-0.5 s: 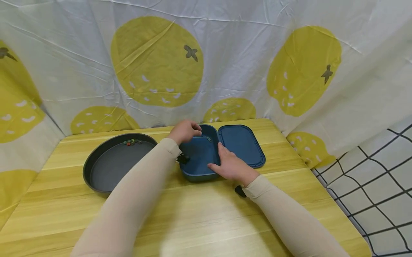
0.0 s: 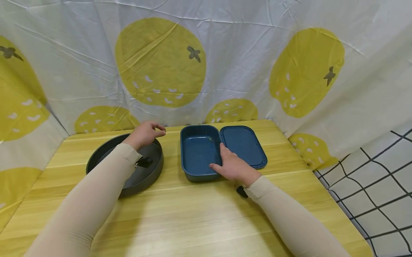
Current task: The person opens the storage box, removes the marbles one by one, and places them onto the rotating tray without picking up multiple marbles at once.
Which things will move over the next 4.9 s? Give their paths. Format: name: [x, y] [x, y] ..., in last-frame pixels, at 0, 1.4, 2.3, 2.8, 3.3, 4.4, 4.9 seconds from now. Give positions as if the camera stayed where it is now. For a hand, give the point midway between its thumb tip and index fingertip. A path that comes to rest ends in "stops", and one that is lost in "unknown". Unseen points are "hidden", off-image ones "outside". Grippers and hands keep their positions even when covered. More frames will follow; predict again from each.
small glass marble: [164, 131] [132, 144] hidden hidden hidden hidden hidden
left hand: [169, 132] [135, 144] [155, 136] [192, 135] [212, 137] [210, 139] [214, 141]

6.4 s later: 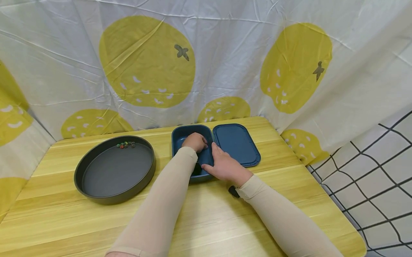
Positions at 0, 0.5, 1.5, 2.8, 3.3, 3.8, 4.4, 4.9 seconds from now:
small glass marble: hidden [203, 139] [138, 140] [117, 150] [117, 151] hidden hidden hidden
left hand: [211, 147] [206, 138] [143, 141] [121, 151] [121, 152] [122, 150] [154, 136] [195, 126]

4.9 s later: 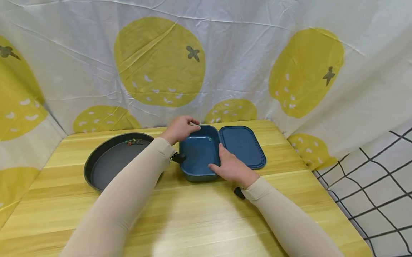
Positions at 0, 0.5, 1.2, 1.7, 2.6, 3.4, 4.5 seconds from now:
small glass marble: [210, 139] [210, 139] hidden hidden hidden [207, 137] [157, 133]
left hand: [204, 126] [213, 135] [216, 143] [217, 145] [217, 146] [211, 137] [162, 134]

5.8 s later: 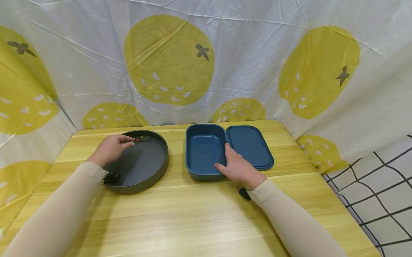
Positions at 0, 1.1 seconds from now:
small glass marble: [134, 143] [146, 153]

